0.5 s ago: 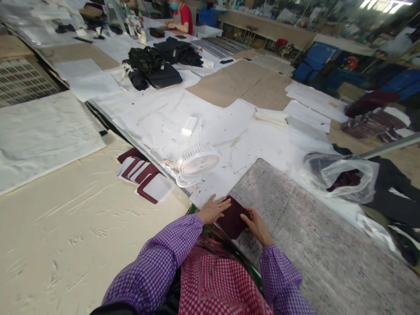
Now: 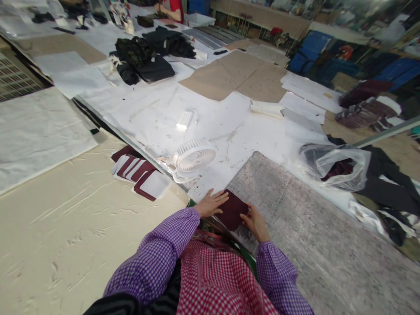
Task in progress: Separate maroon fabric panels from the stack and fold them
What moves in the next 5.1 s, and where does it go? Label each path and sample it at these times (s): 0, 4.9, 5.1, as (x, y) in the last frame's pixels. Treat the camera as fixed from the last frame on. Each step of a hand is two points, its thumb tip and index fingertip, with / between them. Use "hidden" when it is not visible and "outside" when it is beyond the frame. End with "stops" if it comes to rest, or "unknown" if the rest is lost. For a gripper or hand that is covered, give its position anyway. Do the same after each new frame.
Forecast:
stack of maroon fabric panels: (148, 185) (120, 188) (132, 190)
left hand: (223, 212)/(230, 198) (88, 209)/(89, 196) (97, 213)/(97, 197)

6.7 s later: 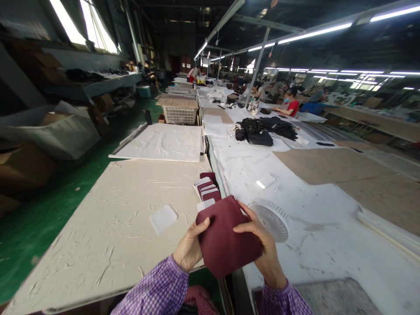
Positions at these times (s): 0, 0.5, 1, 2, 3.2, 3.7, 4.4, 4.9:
stack of maroon fabric panels: (228, 236) (228, 222) (230, 236) (226, 233) (230, 240) (232, 242) (229, 240) (235, 263)
left hand: (211, 219)/(215, 210) (216, 216)/(215, 205) (216, 218)/(221, 219) (213, 219)/(222, 220) (222, 231)/(223, 227) (223, 234)/(225, 228) (222, 232)/(224, 230) (225, 246)/(233, 245)
right hand: (242, 231)/(235, 232) (237, 224)/(241, 213) (246, 224)/(242, 224) (243, 239)/(249, 219) (250, 240)/(252, 224) (249, 245)/(252, 226) (243, 247)/(239, 234) (248, 256)/(247, 248)

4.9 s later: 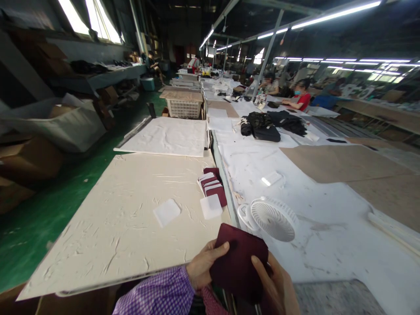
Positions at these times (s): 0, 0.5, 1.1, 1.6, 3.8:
stack of maroon fabric panels: (239, 262) (242, 257) (238, 253) (236, 246) outside
left hand: (229, 244)/(238, 244) (236, 241)/(241, 235) (229, 237)/(231, 227) (226, 237)/(230, 228) outside
right hand: (252, 255)/(252, 246) (262, 251)/(256, 242) (258, 244)/(259, 250) (259, 245)/(261, 258) outside

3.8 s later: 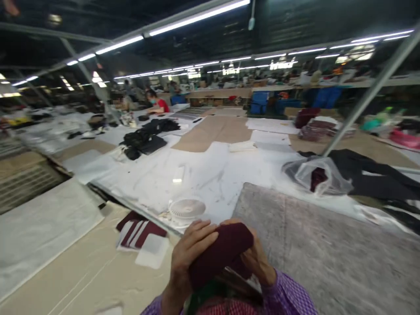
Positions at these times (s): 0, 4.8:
stack of maroon fabric panels: (222, 251) outside
right hand: (227, 233)/(222, 230) (104, 308)/(81, 314)

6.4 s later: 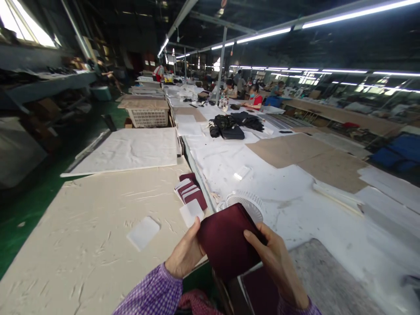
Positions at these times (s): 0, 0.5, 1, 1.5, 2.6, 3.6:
stack of maroon fabric panels: (230, 241) (224, 231) (219, 232) (218, 233) (204, 229) (208, 220)
left hand: (201, 217)/(217, 218) (217, 229)/(220, 218) (206, 221)/(213, 219) (210, 231)/(212, 222) (200, 224)/(201, 217) (198, 214)/(202, 208)
right hand: (247, 229)/(249, 238) (241, 225)/(240, 230) (229, 230)/(230, 220) (240, 223)/(239, 242) (226, 231)/(220, 237) (221, 219)/(222, 209)

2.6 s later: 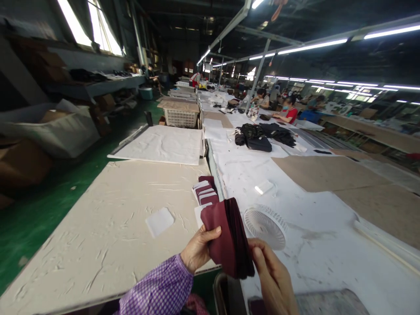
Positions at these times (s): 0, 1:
stack of maroon fabric panels: (227, 236) (232, 228)
left hand: (223, 230)/(224, 222) (223, 219)/(227, 214)
right hand: (253, 245)/(243, 249) (248, 231)/(247, 221)

